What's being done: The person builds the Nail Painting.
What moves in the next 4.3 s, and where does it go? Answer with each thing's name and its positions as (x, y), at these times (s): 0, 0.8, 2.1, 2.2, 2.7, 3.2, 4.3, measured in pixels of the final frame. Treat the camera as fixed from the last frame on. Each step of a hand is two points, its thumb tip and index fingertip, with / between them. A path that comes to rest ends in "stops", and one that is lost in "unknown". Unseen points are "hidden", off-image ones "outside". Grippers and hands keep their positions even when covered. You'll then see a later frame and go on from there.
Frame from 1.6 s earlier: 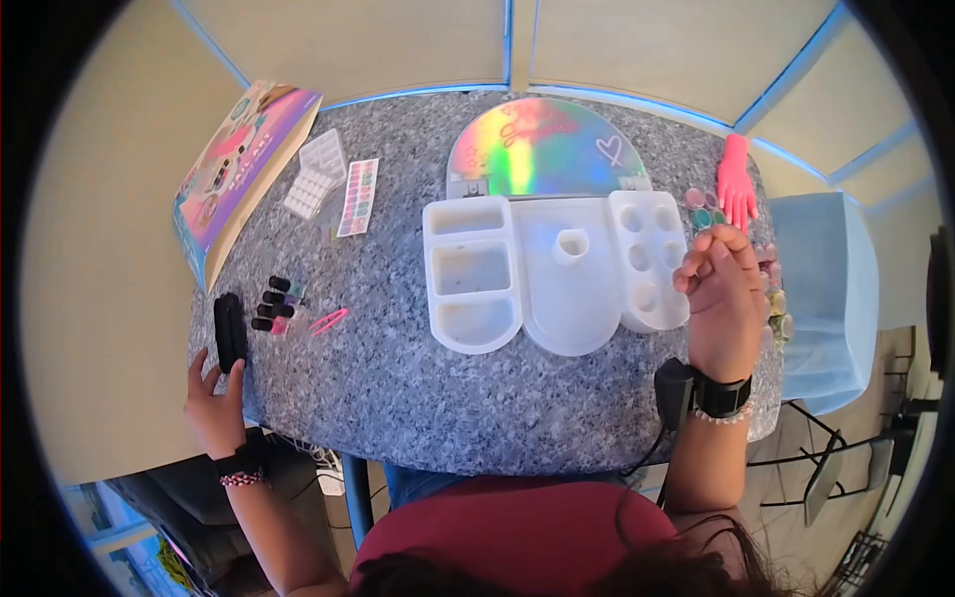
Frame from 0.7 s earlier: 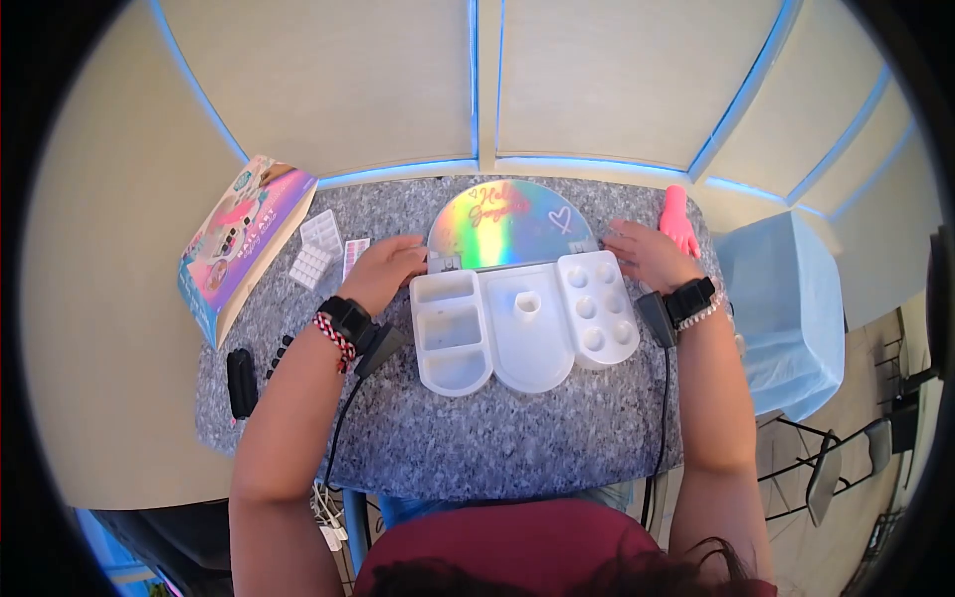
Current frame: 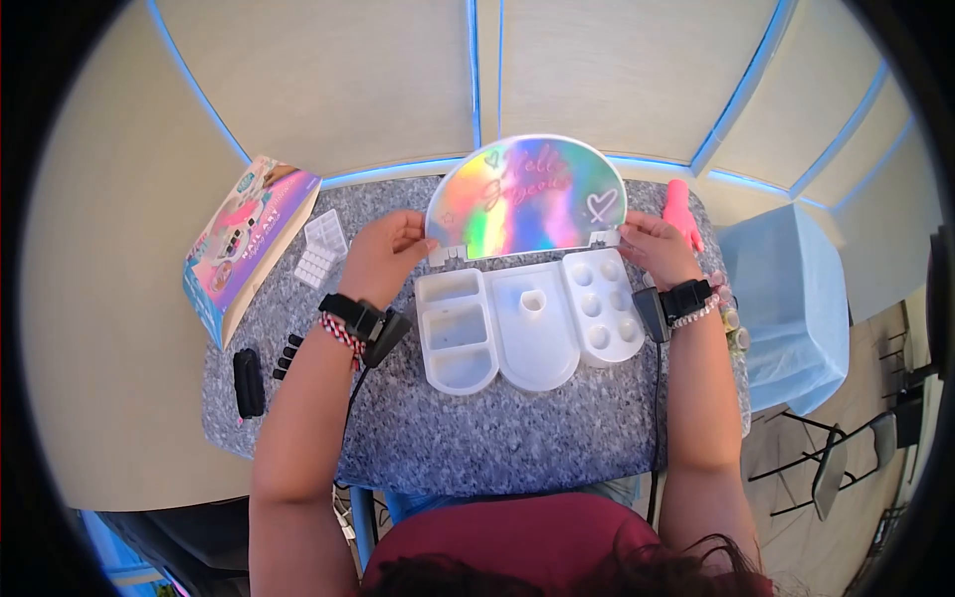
holographic semicircular panel: (525, 199) (522, 224) (521, 244) (522, 246) (524, 245) (526, 246) (520, 250)
pink glitter pot: hidden hidden hidden hidden (641, 241) (591, 273) (584, 276)
purple glitter pot: hidden hidden hidden hidden (650, 242) (605, 271) (613, 267)
left hand: (432, 240)/(432, 228) (422, 259)/(421, 246) (422, 265)/(424, 251) (422, 268)/(424, 255) (433, 268)/(437, 245) (441, 265)/(446, 248) (425, 278)/(431, 271)
right hand: (621, 222)/(613, 216) (618, 238)/(612, 227) (616, 241)/(610, 237) (619, 242)/(613, 238) (643, 249)/(640, 243) (592, 277)/(589, 264) (616, 273)/(620, 259)

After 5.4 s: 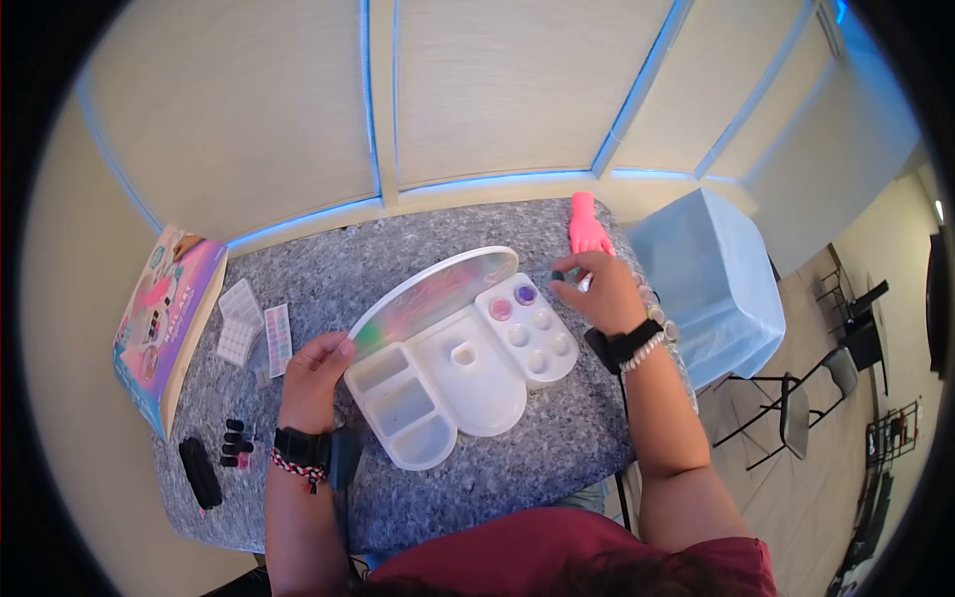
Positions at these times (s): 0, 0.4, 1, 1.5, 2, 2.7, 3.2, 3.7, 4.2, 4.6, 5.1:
teal glitter pot: (558, 276) (516, 329) (519, 333) (511, 347) stops
green glitter pot: (580, 270) (580, 270) (580, 270) (572, 271) (548, 315) (543, 328) stops
silver-blue glitter pot: hidden (575, 292) (575, 292) hidden hidden (556, 327) (519, 381) stops
white glitter pot: (583, 284) (583, 284) (583, 284) (583, 284) (583, 284) (583, 284) (583, 284) (573, 323) (564, 339) (562, 346) (555, 379)
left hand: (344, 342)/(350, 335) (342, 342)/(348, 334) (343, 341)/(348, 335) (338, 342)/(345, 337) (338, 344)/(346, 340) (335, 347)/(343, 345) (340, 347)/(346, 341) (336, 346)/(343, 344) (339, 345)/(346, 344) (343, 346)/(346, 338) (243, 425)/(225, 399)
right hand: (557, 285)/(560, 266) (521, 337)/(517, 315) (532, 341)/(526, 320) (568, 280)/(573, 267) (549, 323)/(557, 308) (572, 328)/(580, 308) (558, 344)/(560, 324) (583, 325)/(586, 313) (567, 351)/(563, 331) (567, 352)/(565, 342) (554, 388)/(567, 365)

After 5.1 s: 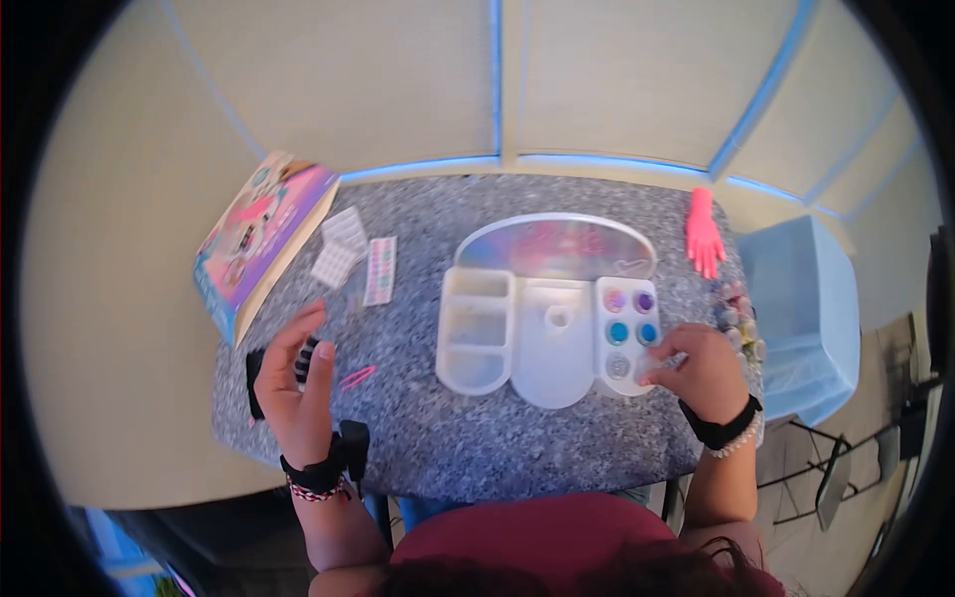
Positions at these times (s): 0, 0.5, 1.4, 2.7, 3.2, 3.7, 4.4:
white glitter pot: (649, 367) (625, 386) stops
light pink nail polish bottle: (303, 378) (300, 377) (431, 326) stops
hot pink nail polish bottle: (308, 369) (308, 369) (308, 369) (304, 376) (446, 352) (448, 330) (445, 333)
left hand: (328, 343)/(315, 315) (301, 382)/(285, 370) (434, 335)/(430, 315) (295, 373)/(292, 362) (429, 360)/(432, 337) (446, 330)/(446, 320) (300, 353)/(296, 347)
right hand: (646, 376)/(665, 356) (687, 300)/(684, 284) (633, 340)/(653, 286) stops

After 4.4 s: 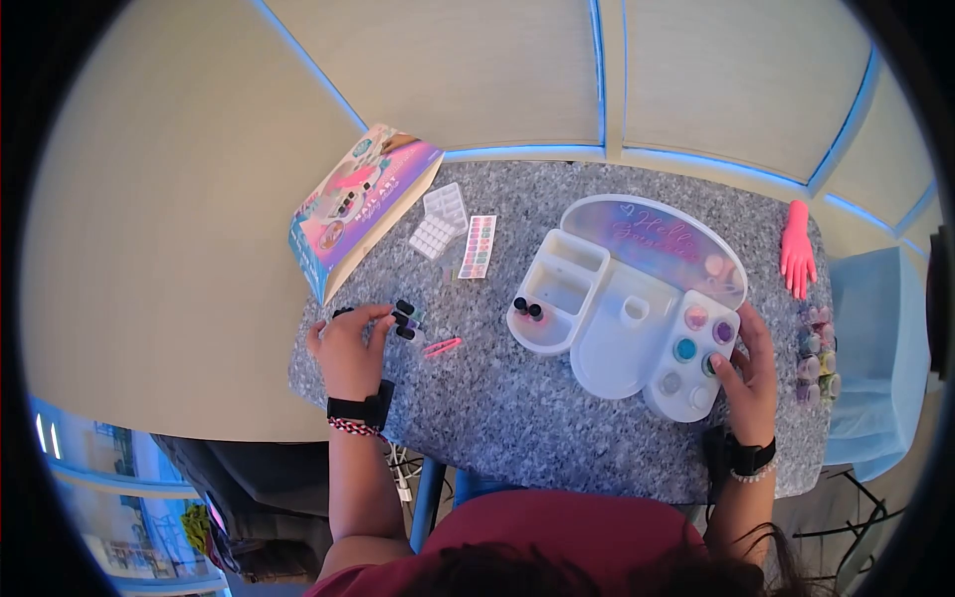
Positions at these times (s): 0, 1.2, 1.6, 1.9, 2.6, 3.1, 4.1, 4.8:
purple nail polish bottle: (400, 319) (547, 315) stops
teal nail polish bottle: (409, 310) (409, 310) (409, 310) (407, 307) (492, 318) (557, 327) stops
pale glitter nail polish bottle: (409, 334) (409, 334) (409, 334) (409, 334) (409, 334) (409, 334) (407, 333) (516, 328)
left hand: (388, 316)/(384, 310) (542, 310)/(552, 297) (537, 322)/(541, 293) (409, 307)/(391, 292) (554, 337)/(562, 325) (555, 332)/(564, 299) (406, 339)/(395, 320) (513, 329)/(519, 317)

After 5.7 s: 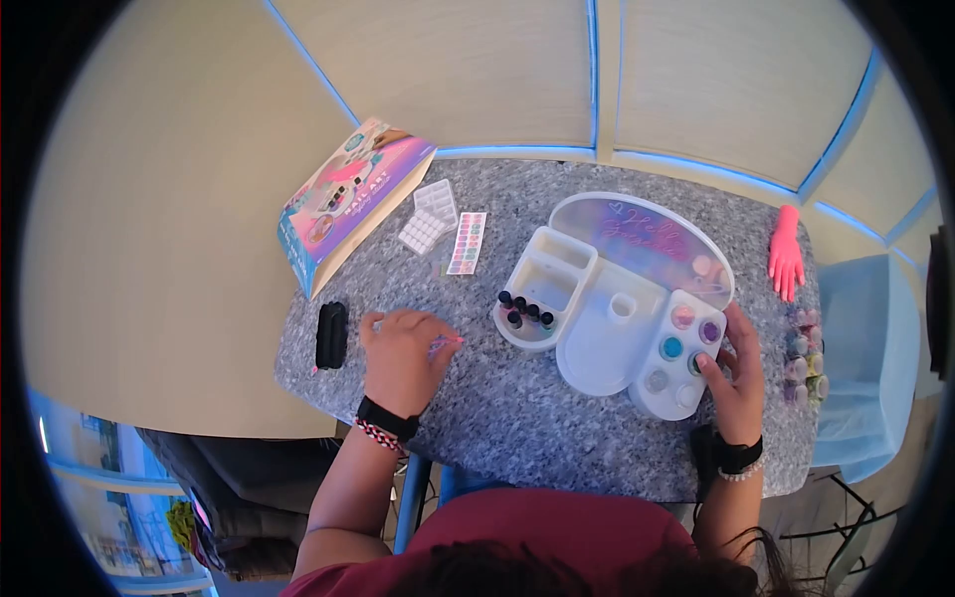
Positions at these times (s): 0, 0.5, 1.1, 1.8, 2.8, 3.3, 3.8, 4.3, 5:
pink tweezers: (445, 342) (543, 347) (560, 354) stops
green patterned foil roll: (816, 387) (816, 387) (816, 387) (816, 387) (816, 408) (717, 403) (699, 425) (701, 410) (705, 408)
yellow patterned foil roll: (815, 364) (815, 364) (815, 364) (815, 364) (815, 364) (815, 364) (815, 362) (741, 416) (712, 425)
left hand: (455, 346)/(450, 335) (537, 348)/(542, 336) (442, 259)/(429, 244) (515, 260)/(521, 235) (712, 425)/(725, 414) (704, 420)/(715, 398) (705, 416)/(714, 391) (701, 420)/(715, 393) (692, 407)/(707, 385)
right hand: (702, 355)/(730, 303) (702, 355)/(729, 301) (703, 349)/(730, 295) (674, 397)/(733, 318) (824, 403)/(830, 396) (740, 415)/(747, 409) (813, 372)/(826, 338) (734, 437)/(755, 406) (708, 452)/(715, 427)

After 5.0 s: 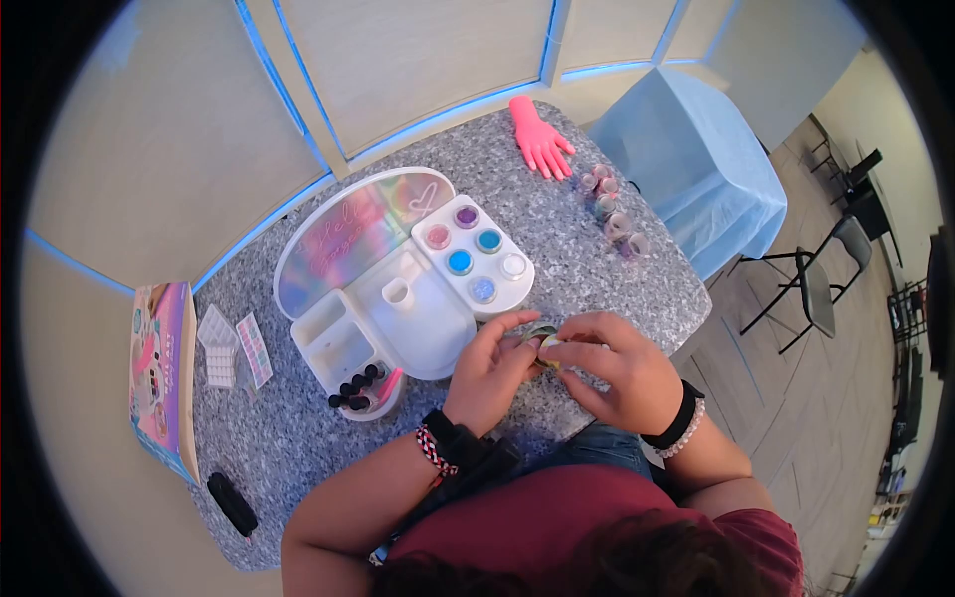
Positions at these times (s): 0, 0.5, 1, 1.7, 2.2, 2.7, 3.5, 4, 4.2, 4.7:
green patterned foil roll: (539, 334) (537, 333) (556, 341) (574, 314) stops
yellow patterned foil roll: (549, 351) (552, 342) (555, 329) (576, 305) stops
pink patterned foil roll: (607, 187) (607, 187) (607, 187) (607, 187) (621, 178) (540, 326) (543, 364) (548, 341) (537, 330) (531, 334)
left hand: (529, 341)/(532, 310) (542, 343)/(537, 305) (542, 337)/(543, 306) (535, 334)/(521, 290) (536, 336)/(533, 294) (542, 345)/(538, 305) (542, 358)/(550, 341) (536, 339)/(549, 315) (520, 328)/(531, 303) (536, 336)/(511, 282)
right hand: (572, 371)/(553, 350) (573, 359)/(557, 322) (567, 364)/(563, 327) (592, 247)/(593, 219) (634, 170)/(638, 165) (566, 333)/(576, 324) (551, 383)/(543, 353) (589, 327)/(584, 315) (614, 315)/(614, 302) (527, 389)/(516, 364)

